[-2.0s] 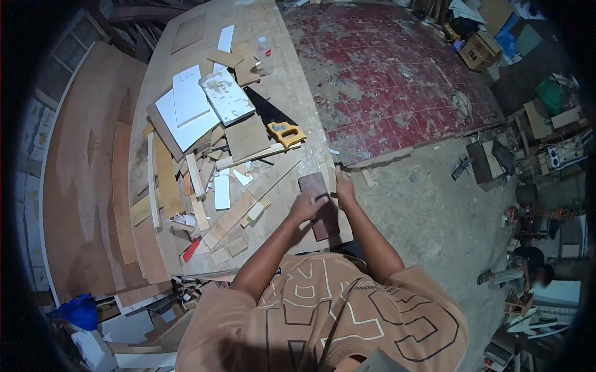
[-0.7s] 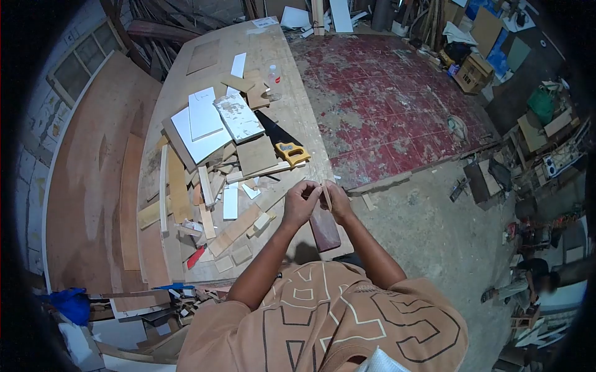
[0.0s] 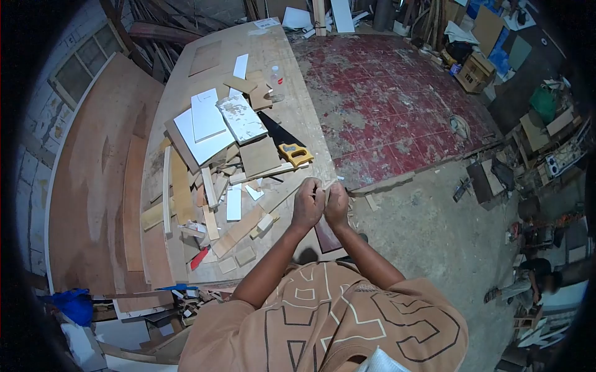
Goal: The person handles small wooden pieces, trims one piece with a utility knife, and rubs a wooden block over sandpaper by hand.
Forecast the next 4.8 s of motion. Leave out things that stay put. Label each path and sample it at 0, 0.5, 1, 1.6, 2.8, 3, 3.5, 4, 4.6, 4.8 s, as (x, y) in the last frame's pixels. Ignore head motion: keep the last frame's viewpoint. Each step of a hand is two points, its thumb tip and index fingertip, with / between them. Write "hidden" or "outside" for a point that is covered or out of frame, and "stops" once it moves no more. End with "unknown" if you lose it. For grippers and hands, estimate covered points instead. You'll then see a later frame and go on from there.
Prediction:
small tan wooden block: (326, 192) (331, 201) (328, 200) (346, 202) (335, 196) (334, 198) (332, 197) (329, 198) (319, 190) (311, 184)
left hand: (319, 188)/(318, 187) (319, 192)/(317, 190) (302, 186)/(300, 183) (359, 201)/(368, 171) (323, 186)/(319, 183) (323, 187)/(318, 182) (319, 186)/(314, 181) (316, 190)/(312, 182) (309, 190)/(307, 185) (301, 179)/(301, 175)
right hand: (334, 184)/(327, 192) (332, 183)/(320, 187) (339, 183)/(323, 200) (355, 179)/(333, 179) (339, 199)/(316, 189) (342, 196)/(317, 191) (338, 188)/(319, 193) (334, 186)/(316, 194) (325, 182)/(308, 190) (323, 183)/(312, 185)

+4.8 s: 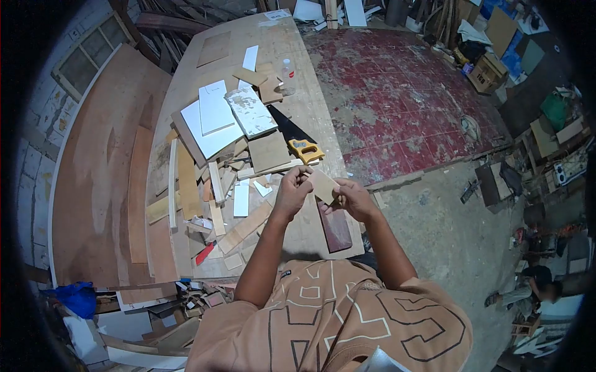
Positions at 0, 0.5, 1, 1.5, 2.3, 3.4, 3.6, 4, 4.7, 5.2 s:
small tan wooden block: (323, 186) (332, 185) (341, 187) (326, 197) (302, 218) (317, 219) (287, 211) (315, 218) (320, 216) (325, 214)
red utility knife: (205, 254) (205, 254) (205, 254) (205, 254) (205, 254) (235, 244) (270, 209) (300, 191) (312, 199) (328, 199)
left hand: (313, 181)/(313, 176) (327, 183)/(324, 172) (326, 189)/(334, 175) (325, 200)/(320, 196) (217, 243)/(214, 241) (234, 243)/(236, 240) (265, 210)/(277, 209) (295, 194)/(306, 195) (308, 201)/(316, 208) (323, 198)/(330, 206)
right hand: (336, 186)/(323, 187) (337, 186)/(340, 179) (339, 188)/(341, 183) (339, 184)/(335, 192) (298, 210)/(298, 212) (312, 209)/(311, 206) (285, 215)/(286, 208) (304, 207)/(306, 202) (315, 202)/(318, 195) (326, 200)/(333, 194)

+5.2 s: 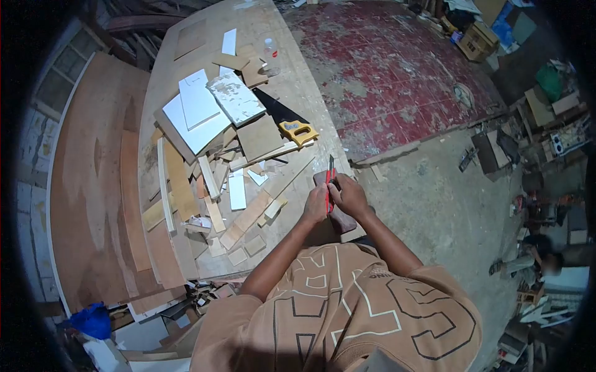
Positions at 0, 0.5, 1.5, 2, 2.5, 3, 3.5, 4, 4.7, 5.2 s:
red utility knife: (330, 184) (356, 185) (348, 200) (340, 203) (339, 204) (335, 206) (340, 209) (345, 216) (347, 216) (347, 211)
left hand: (324, 183)/(332, 191) (332, 197)/(325, 195) (329, 212)/(320, 202) (330, 211)/(320, 201) (330, 210)/(320, 201) (328, 211)/(319, 201) (329, 207)/(319, 194) (326, 206)/(324, 201) (328, 206)/(328, 204) (329, 204)/(329, 204)
right hand: (328, 185)/(333, 178) (353, 184)/(349, 182) (350, 208)/(352, 205) (342, 213)/(344, 208) (343, 214)/(343, 207) (341, 215)/(343, 211) (345, 218)/(348, 216) (351, 227)/(353, 224) (354, 227)/(355, 219) (356, 224)/(352, 211)

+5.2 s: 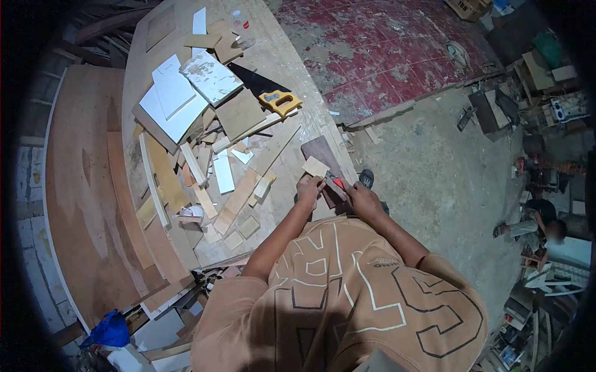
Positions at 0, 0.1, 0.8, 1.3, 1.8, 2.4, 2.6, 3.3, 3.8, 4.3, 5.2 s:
small tan wooden block: (316, 167) (314, 166) (303, 152) (296, 147) (294, 147) (290, 146) (290, 146) (294, 152) (282, 148) (282, 149) (289, 160)
red utility knife: (339, 183) (338, 182) (326, 163) (324, 160) (323, 158) (321, 159) (320, 159) (334, 137) (313, 160) (314, 160) (350, 124)
left hand: (320, 176)/(320, 176) (319, 178)/(319, 175) (314, 159)/(314, 161) (307, 155)/(306, 157) (304, 153)/(306, 158) (302, 154)/(303, 155) (302, 154)/(302, 153) (304, 162)/(305, 161) (294, 156)/(294, 156) (295, 157)/(294, 156) (299, 168)/(300, 171)
right hand: (350, 195)/(345, 181) (349, 194)/(344, 181) (334, 177)/(335, 170) (334, 174)/(331, 157) (331, 173)/(328, 155) (333, 172)/(327, 157) (331, 172)/(326, 156) (338, 149)/(338, 131) (324, 175)/(318, 159) (325, 174)/(321, 160) (353, 135)/(355, 117)

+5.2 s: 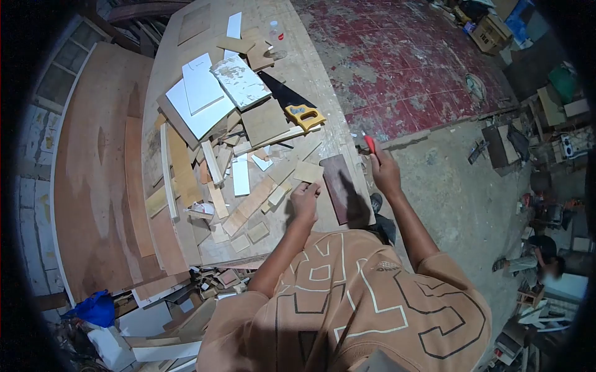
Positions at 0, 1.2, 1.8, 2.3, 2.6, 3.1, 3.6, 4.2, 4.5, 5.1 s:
small tan wooden block: (308, 172) (313, 173) (319, 184) (322, 187) (318, 187) (328, 200) (325, 194) (316, 183) stops
red utility knife: (371, 145) (331, 171) (345, 165) (351, 175) (353, 166) (363, 161) (350, 164) (332, 186) (339, 177) (331, 187)
left hand: (317, 182)/(317, 184) (317, 181)/(316, 166) (321, 191)/(321, 178) (322, 198)/(323, 183) (317, 197)/(319, 183) (325, 212)/(328, 193) (321, 205)/(326, 202) (314, 191)/(315, 192) stops
right hand: (372, 156)/(376, 140) (337, 182)/(337, 173) (351, 170)/(348, 160) (351, 175)/(354, 170) (349, 176)/(358, 170) (363, 168)/(365, 159) (349, 174)/(348, 174) (342, 200)/(326, 188) (346, 193)/(335, 181) (340, 197)/(327, 187)

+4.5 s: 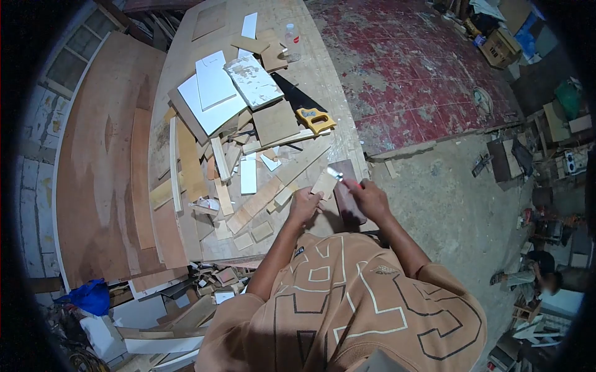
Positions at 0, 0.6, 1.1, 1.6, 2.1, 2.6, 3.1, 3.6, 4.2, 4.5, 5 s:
small tan wooden block: (325, 184) (324, 181) (325, 181) (323, 182) (323, 174) (325, 170) (330, 171) (319, 175) stops
red utility knife: (347, 181) (339, 190) (339, 191) (342, 183) (330, 190) (331, 182) (333, 184) (331, 191) (335, 194) (350, 176) (337, 197)
left hand: (322, 193)/(322, 193) (319, 192)/(321, 191) (320, 192)/(321, 193) (320, 192)/(319, 192) (322, 184)/(324, 187) (323, 182)/(322, 173) (315, 184)/(325, 177) (324, 192)/(319, 169) stops
right hand: (353, 197)/(343, 185) (348, 201)/(335, 190) (352, 197)/(337, 187) (356, 192)/(345, 179) (342, 201)/(331, 188) (338, 195)/(334, 178) (341, 195)/(335, 180) (342, 203)/(333, 188) (348, 203)/(337, 191) (357, 192)/(349, 176) (348, 205)/(336, 193)

